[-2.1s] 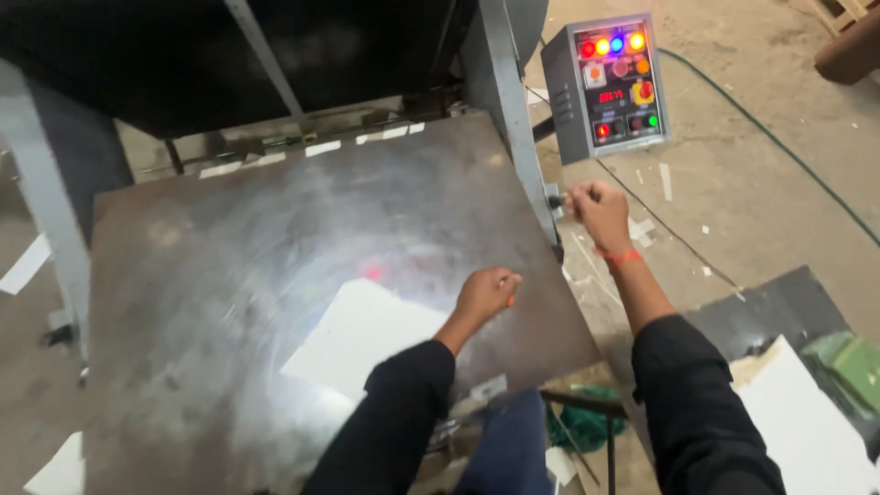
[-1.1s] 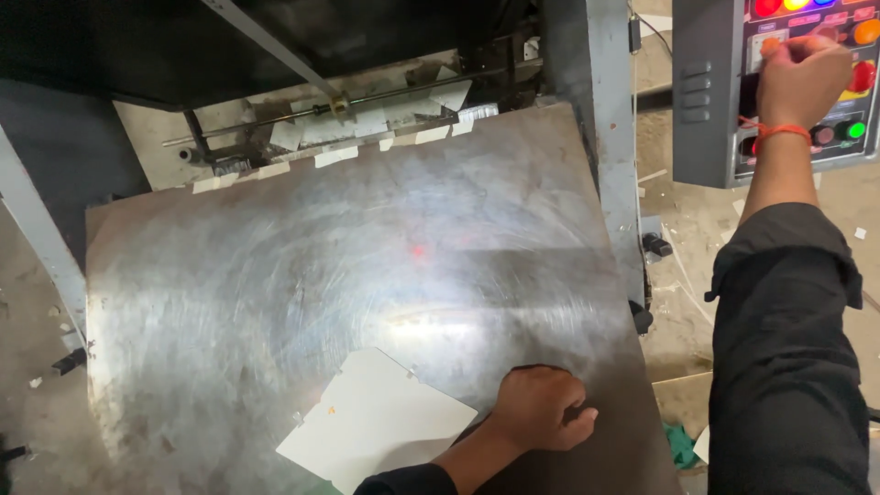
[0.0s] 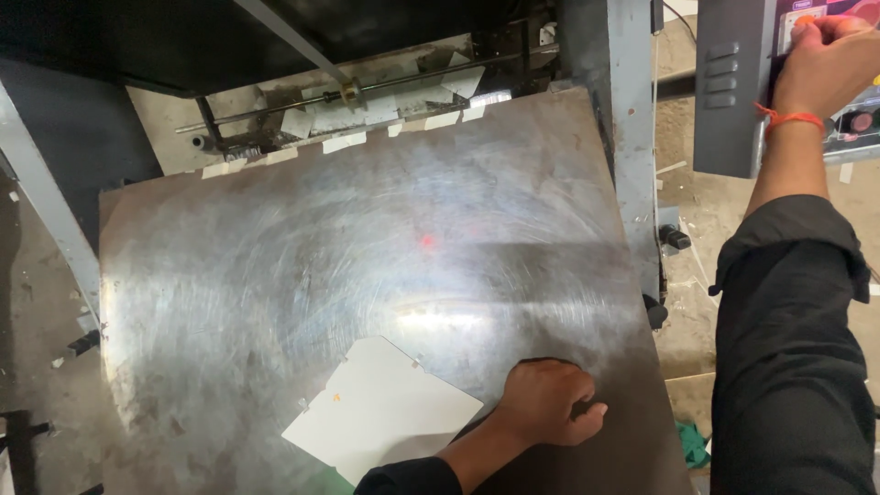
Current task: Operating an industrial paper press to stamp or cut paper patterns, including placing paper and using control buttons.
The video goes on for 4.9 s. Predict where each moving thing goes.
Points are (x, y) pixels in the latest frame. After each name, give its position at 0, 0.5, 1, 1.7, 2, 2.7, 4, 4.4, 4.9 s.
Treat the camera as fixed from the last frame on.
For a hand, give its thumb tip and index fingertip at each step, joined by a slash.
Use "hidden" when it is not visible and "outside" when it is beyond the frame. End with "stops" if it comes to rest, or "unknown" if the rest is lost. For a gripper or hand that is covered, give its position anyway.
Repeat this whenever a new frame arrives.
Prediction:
white die-cut paper sheet: (380, 407) (380, 407) (380, 407) (380, 407) (380, 407) (397, 449) outside outside outside
left hand: (600, 410)/(576, 403) (598, 411)/(575, 405) (599, 411)/(576, 404) (598, 413)/(572, 407) (594, 418)/(571, 411) outside outside outside outside
right hand: (803, 32)/(812, 28) (810, 33)/(813, 28) (803, 33)/(813, 28) (819, 36)/(818, 30) (767, 97)/(772, 81) outside outside outside outside

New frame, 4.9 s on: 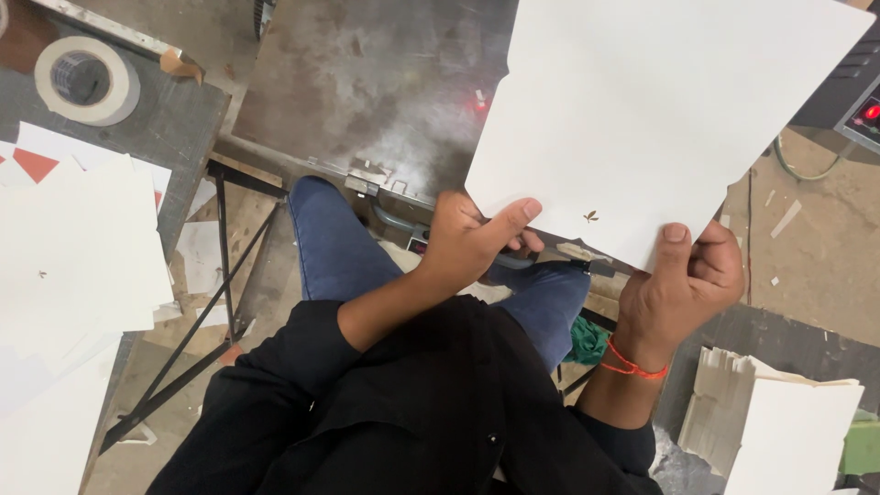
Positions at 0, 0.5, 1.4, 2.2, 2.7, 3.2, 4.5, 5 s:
white die-cut paper sheet: (639, 113) (620, 165) (657, 217) (647, 218) (654, 219) (667, 176) (634, 173) (624, 174)
left hand: (532, 205)/(539, 216) (524, 182)/(535, 199) (566, 185)/(568, 222) (553, 178)/(554, 219) (560, 191)/(565, 221) (558, 235)/(558, 242) (578, 277)/(581, 271) (573, 276)/(579, 264)
right hand: (680, 224)/(675, 225) (611, 293)/(598, 269) (531, 320)/(522, 317) (529, 321)/(521, 319) (527, 319)/(520, 317) (617, 274)/(621, 257) (671, 250)/(671, 264) (664, 241)/(664, 240)

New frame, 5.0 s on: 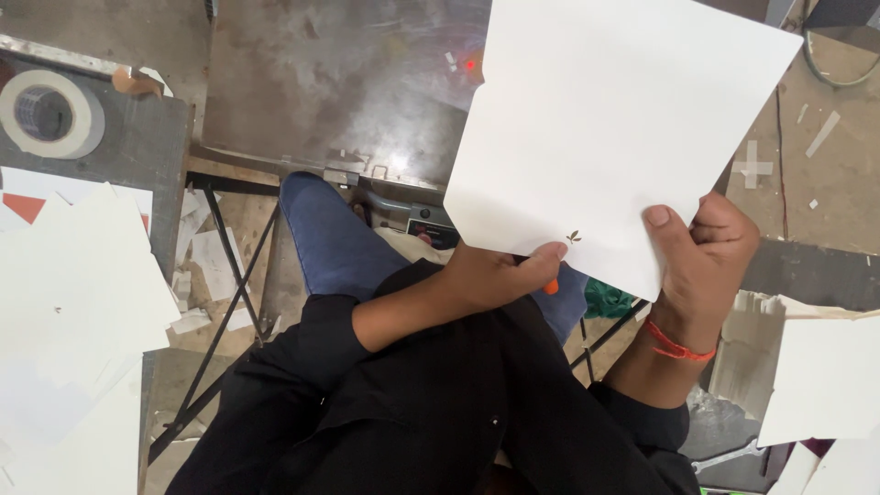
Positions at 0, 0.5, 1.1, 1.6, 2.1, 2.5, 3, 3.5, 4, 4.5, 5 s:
white die-cut paper sheet: (612, 131) (631, 126) (615, 129) (619, 134) (605, 124) (611, 120) (643, 120) (626, 126) (646, 123) (641, 128) (627, 129)
left hand: (559, 252)/(564, 239) (562, 253)/(560, 255) (562, 254)/(566, 236) (565, 256)/(559, 258) (574, 249)/(575, 256) (564, 238)/(567, 248) (563, 233)/(560, 250) (571, 242)/(564, 266) (570, 244)/(570, 248) (571, 246)/(567, 254) (565, 242)/(565, 254)
right hand: (656, 203)/(657, 201) (663, 216)/(673, 248) (657, 205)/(661, 234) (657, 203)/(663, 233) (654, 199)/(657, 206) (657, 199)/(658, 202) (671, 207)/(670, 232) (664, 203)/(659, 230) (668, 209)/(664, 229) (672, 212)/(670, 236) (665, 208)/(659, 212)

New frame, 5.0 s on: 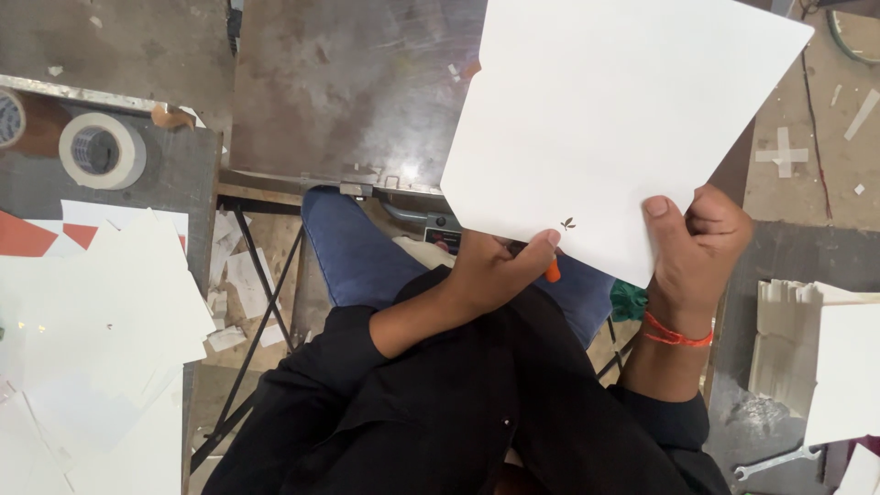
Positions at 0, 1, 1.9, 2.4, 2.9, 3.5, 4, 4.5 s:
white die-cut paper sheet: (605, 121) (567, 118) (112, 314) (98, 378) hidden hidden hidden (130, 280)
white die-cut paper sheet: hidden hidden hidden hidden outside outside outside (510, 119)
left hand: (554, 236)/(555, 249) (501, 208)/(502, 229) (72, 407)/(82, 389) (15, 439)/outside (414, 246)/(415, 238) (466, 223)/(461, 205) (462, 231)/(453, 229) (460, 240)/(463, 219)
right hand: (655, 195)/(651, 200) (610, 203)/(623, 239) (452, 275)/(444, 266) (449, 273)/(443, 261) outside (840, 336)/(872, 340) (849, 318)/(846, 315) (524, 182)/(496, 156)

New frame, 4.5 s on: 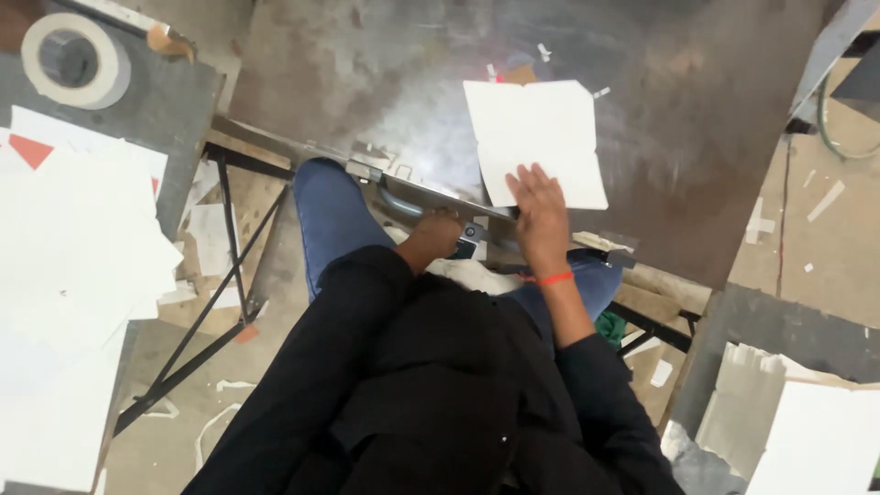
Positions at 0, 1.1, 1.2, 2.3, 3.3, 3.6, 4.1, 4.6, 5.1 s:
white die-cut paper sheet: (536, 142) (539, 111) (539, 111) (589, 93) hidden hidden outside (470, 211) (97, 204)
white die-cut paper sheet: (825, 443) (825, 443) (825, 443) (825, 443) (867, 454) (846, 452) (866, 438) (545, 148) (534, 118)
left hand: (453, 249)/(460, 228) (453, 246)/(462, 227) (454, 247)/(462, 226) (449, 251)/(447, 246) (453, 242)/(449, 243) (449, 249)/(446, 248) (516, 270)/(521, 264) (463, 237)/(491, 201) (124, 244)/(104, 231)
right hand: (537, 207)/(515, 176) (538, 164)/(528, 141) (538, 163)/(528, 141) (557, 126)/(574, 97) (789, 425)/(819, 427) (798, 429)/(798, 436) (801, 428)/(813, 411) (537, 201)/(525, 168) (541, 175)/(523, 147)

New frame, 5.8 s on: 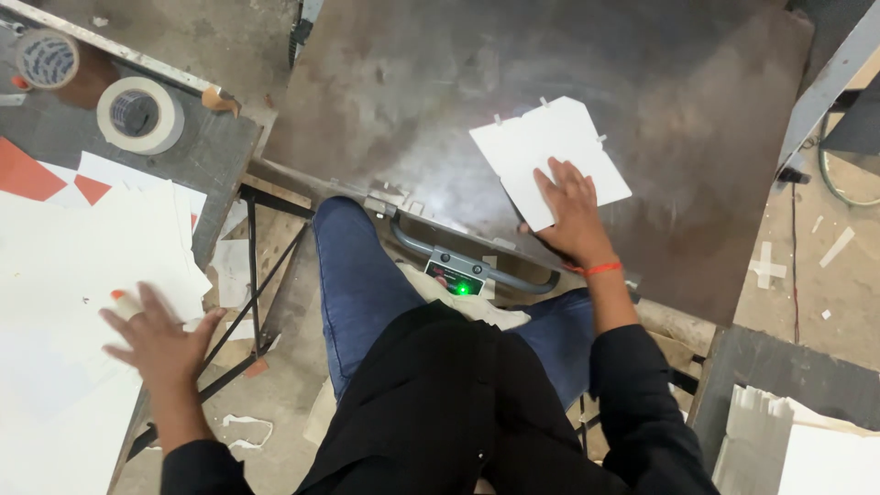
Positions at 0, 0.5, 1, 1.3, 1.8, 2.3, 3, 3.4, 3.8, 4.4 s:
white die-cut paper sheet: (117, 268) (135, 277) (135, 277) (135, 277) (135, 277) (135, 277) hidden hidden hidden hidden
white die-cut paper sheet: (550, 159) hidden hidden hidden hidden (551, 138) (141, 236) (125, 271) (136, 285) (136, 285)
white die-cut paper sheet: (835, 462) (858, 481) outside (875, 488) outside (618, 211) (551, 177) (551, 178) (551, 168) hidden
left hand: (222, 309)/(142, 286) (424, 280)/(417, 265) (448, 259)/(446, 253) (450, 261)/(446, 255) (474, 284)/(479, 277) (555, 247)/(562, 200) (157, 290)/(150, 264) (215, 310)/(148, 292) (366, 285)/(359, 266) (454, 280)/(448, 273)
right hand: (529, 222)/(539, 170) (646, 9)/outside (807, 428)/(832, 431) (805, 471)/(833, 476) outside (600, 253)/(591, 222) (556, 226)/(536, 205) (545, 224)/(536, 198) (536, 231)/(538, 179) (583, 310)/(584, 302)

